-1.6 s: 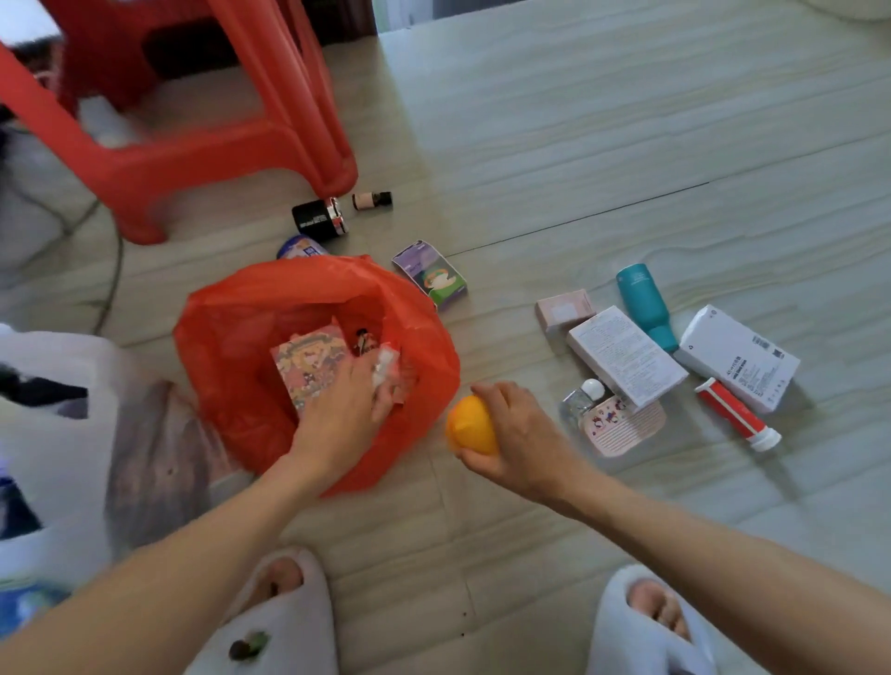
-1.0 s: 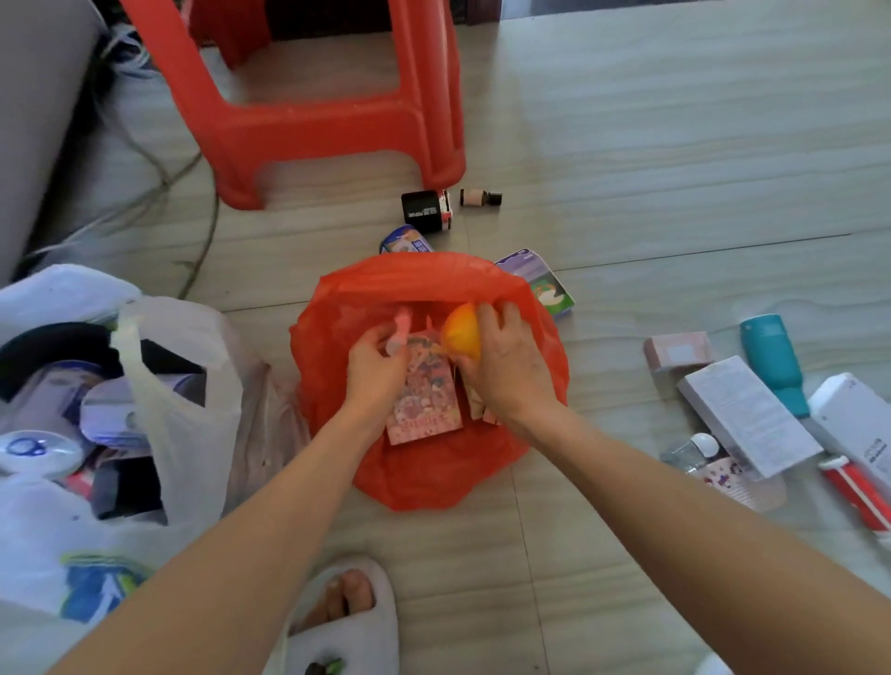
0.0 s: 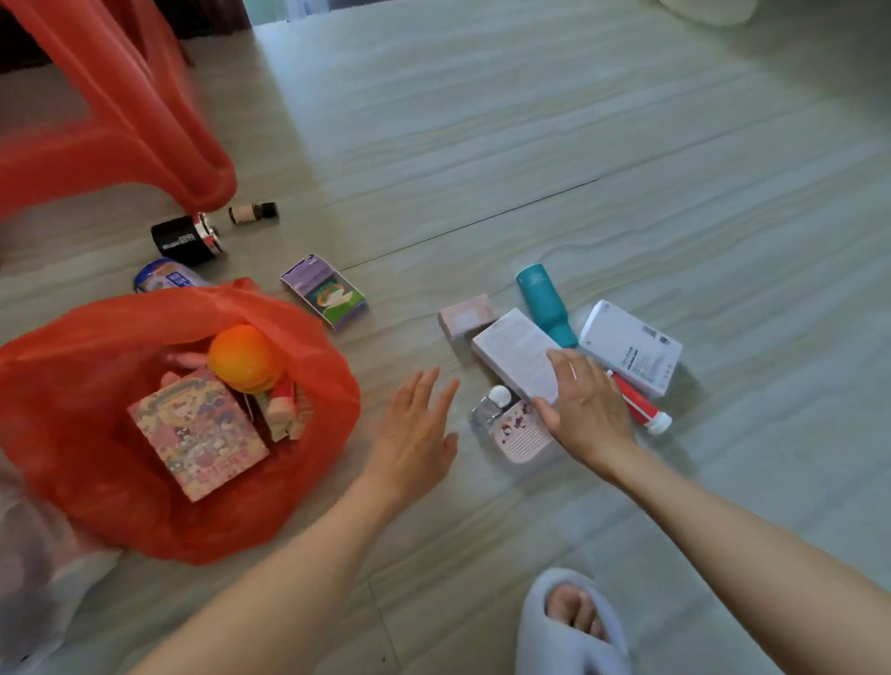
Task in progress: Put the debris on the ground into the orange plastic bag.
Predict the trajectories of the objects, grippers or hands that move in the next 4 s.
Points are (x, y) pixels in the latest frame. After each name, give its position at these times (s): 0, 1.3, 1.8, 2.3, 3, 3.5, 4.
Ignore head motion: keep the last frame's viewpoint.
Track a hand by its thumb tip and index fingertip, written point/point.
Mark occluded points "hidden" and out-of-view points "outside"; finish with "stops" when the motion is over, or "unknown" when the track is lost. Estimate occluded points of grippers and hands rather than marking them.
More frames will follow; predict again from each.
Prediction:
flat pale box: (526, 358) (367, 322) (198, 405) (175, 380) (190, 394) stops
small clear bottle with white cap: (490, 408) (296, 370) (140, 441) (107, 397) stops
red tube with white cap: (638, 402) (638, 402) (638, 402) (638, 402) (627, 397) (620, 394) (576, 423)
left hand: (447, 442)/(449, 385) (275, 389)/(242, 414) (109, 458)/(114, 471) (153, 427)/(153, 386) (419, 393)/(469, 325) (539, 470)/(561, 412) (523, 452)/(509, 403)
right hand: (536, 405)/(553, 357) (362, 375)/(401, 297) (145, 470)/(226, 387) (176, 446)/(180, 392) (554, 383)/(558, 317) (642, 433)/(651, 406) (599, 432)/(611, 427)

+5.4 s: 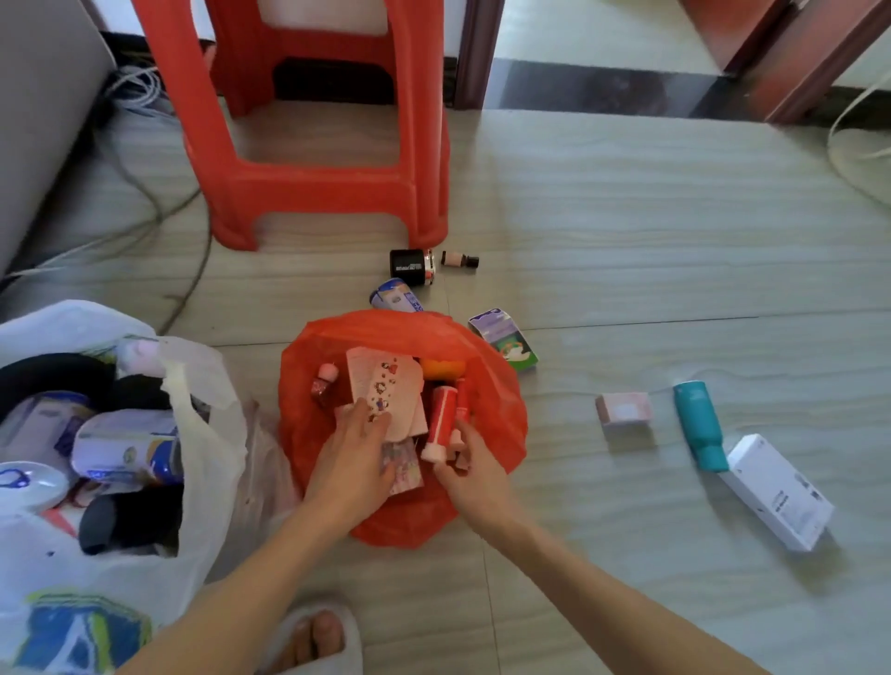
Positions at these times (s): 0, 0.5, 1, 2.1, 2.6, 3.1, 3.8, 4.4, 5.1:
teal bottle: (700, 425) (700, 425) (700, 425) (716, 374) (487, 345) (353, 386) (342, 375) stops
white box with black print: (777, 490) (777, 490) (777, 490) (766, 426) (597, 407) (441, 395) (419, 375) (431, 373) (431, 373)
purple and green box: (503, 340) (503, 340) (503, 340) (503, 340) (503, 340) (503, 340) (503, 340) (503, 340) (546, 341)
left hand: (398, 454)/(388, 401) (649, 446)/(698, 341) (733, 482)/(743, 425) (719, 397)/(694, 391) (498, 396)/(466, 395) (355, 401)/(337, 409) (381, 428)/(367, 385) (514, 405)/(522, 366) (563, 376)/(565, 351)
right hand: (436, 456)/(446, 408) (710, 470)/(729, 374) (800, 518)/(821, 467) (759, 468)/(810, 401) (588, 459)/(634, 397) (419, 397)/(472, 392) (456, 428)/(447, 400) (603, 448)/(607, 409) (622, 443)/(627, 413)

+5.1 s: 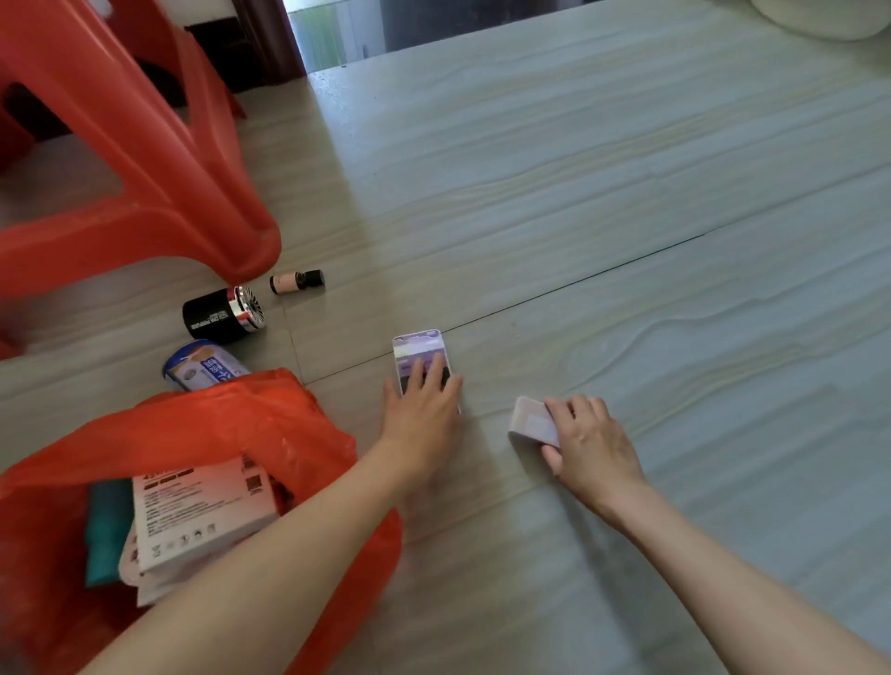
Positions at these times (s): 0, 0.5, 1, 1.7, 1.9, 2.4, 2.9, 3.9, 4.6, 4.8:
orange plastic bag: (188, 522) (188, 522) (188, 522) (248, 526) (260, 527) (288, 508) (477, 543) (501, 521) (460, 514) (460, 514)
purple and green box: (422, 365) (496, 441) (245, 641) (508, 600) stops
small pink box: (536, 422) (558, 484) outside outside outside outside outside outside outside hidden
left hand: (452, 406)/(452, 369) (498, 492)/(477, 426) outside/(181, 663) outside/(139, 659) outside outside/(164, 668) outside outside (248, 379)/(178, 353) (225, 398)/(176, 345)
right hand: (555, 469)/(554, 426) (555, 497)/(572, 472) (349, 658)/(377, 619) (337, 588)/(373, 565) (315, 613)/(310, 622) (444, 562)/(427, 590) (698, 569)/(692, 599) (598, 438)/(588, 413) (302, 340)/(305, 294) (249, 316)/(251, 274)

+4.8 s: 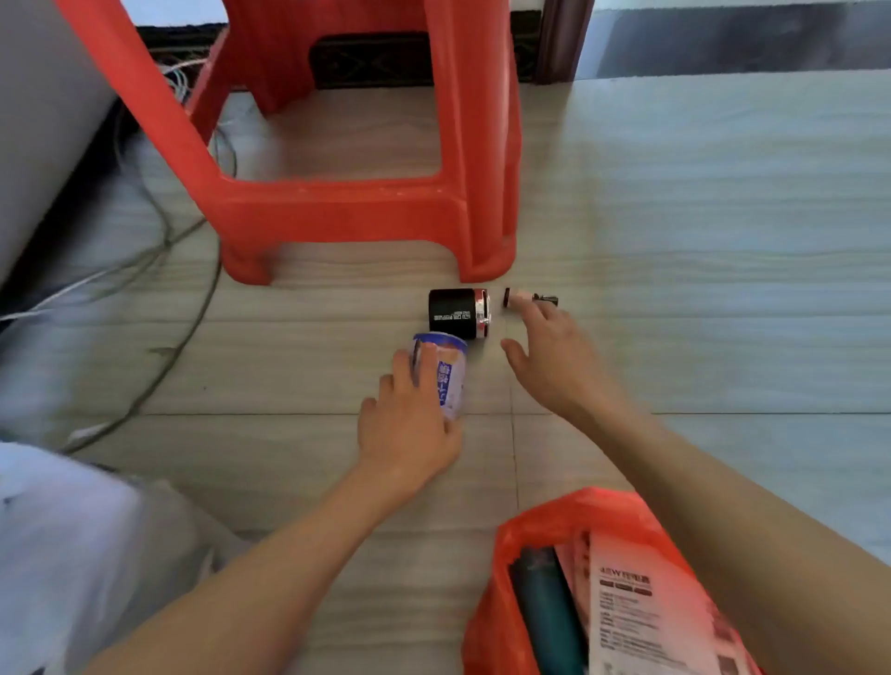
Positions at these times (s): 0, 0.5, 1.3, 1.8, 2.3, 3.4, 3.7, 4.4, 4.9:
blue-labelled can: (439, 373) (420, 394) outside outside outside outside stops
black cylinder with silver end: (458, 313) (461, 344) outside outside outside stops
small dark bottle with peach label: (529, 299) (529, 299) (529, 299) (529, 299) (529, 299) (529, 299) (529, 299) (544, 346) outside
left hand: (452, 405)/(423, 336) (433, 426)/(388, 373) outside outside outside (484, 493)/(500, 404) (463, 443)/(466, 355) (456, 433)/(462, 365) (474, 632)/(492, 541)
right hand: (505, 333)/(513, 288) (465, 370)/(484, 333) outside outside outside (778, 549)/(785, 458) (574, 362)/(581, 315) (567, 353)/(563, 342) outside

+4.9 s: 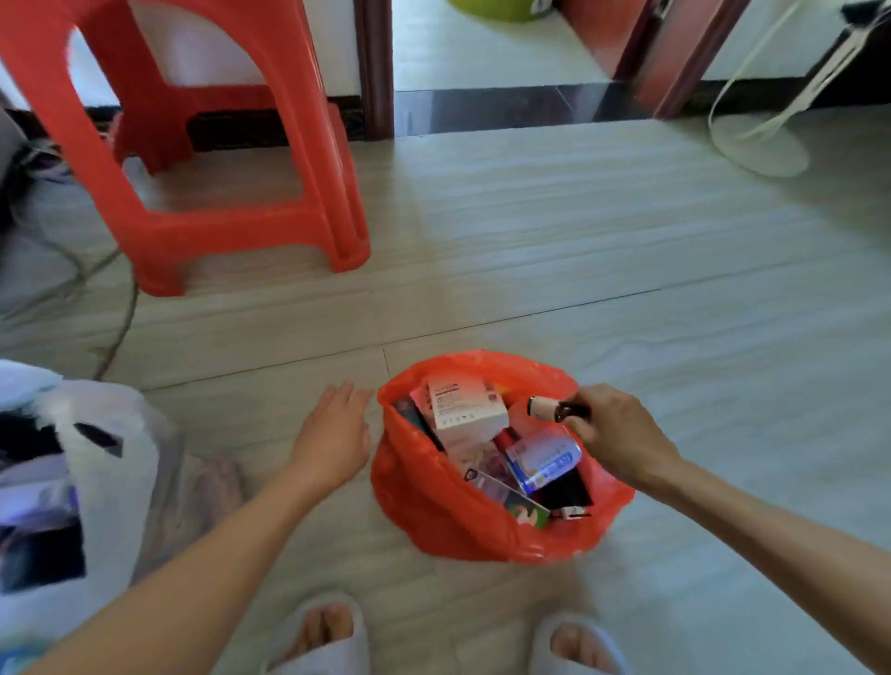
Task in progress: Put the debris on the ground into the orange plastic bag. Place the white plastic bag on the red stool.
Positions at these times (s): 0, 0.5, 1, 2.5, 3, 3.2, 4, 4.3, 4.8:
orange plastic bag: (498, 457) (498, 457) (493, 460) (472, 446) (476, 424) (480, 433) (472, 409) (465, 413) (465, 413)
small dark bottle with peach label: (554, 409) (516, 452) (483, 466) hidden hidden hidden hidden hidden hidden
left hand: (362, 420)/(367, 380) (412, 419)/(361, 413) (405, 415)/(407, 416) (320, 415)/(349, 421) (398, 335)/(397, 304) (392, 435)/(393, 438) (437, 256)/(443, 248) (452, 288)/(449, 273) unknown
right hand: (568, 414)/(564, 406) (546, 451)/(538, 438) (564, 404)/(577, 396) (634, 344)/(662, 348) (652, 311)/(648, 299) (652, 373)/(647, 362) (647, 302)/(633, 317) (601, 358)/(594, 369) outside

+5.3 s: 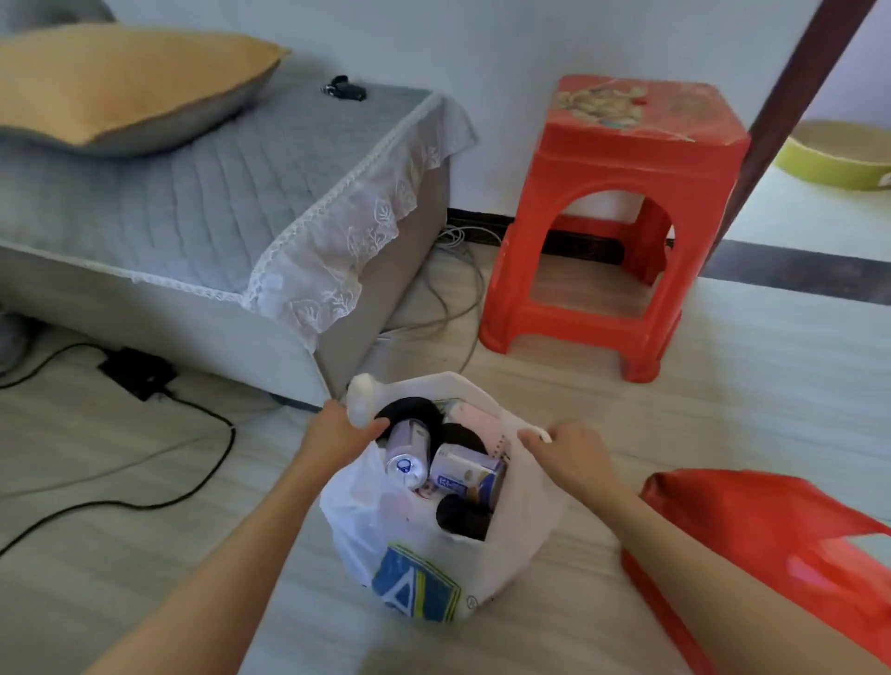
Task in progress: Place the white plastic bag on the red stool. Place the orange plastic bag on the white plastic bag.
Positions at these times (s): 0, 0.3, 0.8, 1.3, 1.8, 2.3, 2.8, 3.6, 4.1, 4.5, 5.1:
white plastic bag with blue logo: (439, 494) (441, 483) (462, 487) (674, 133) outside outside outside outside outside outside hidden
left hand: (382, 421)/(354, 429) (370, 408)/(374, 417) (264, 291)/(266, 302) outside outside outside outside outside outside unknown
right hand: (521, 428)/(539, 462) (522, 418)/(526, 438) (633, 303)/(651, 302) outside outside outside outside outside unknown

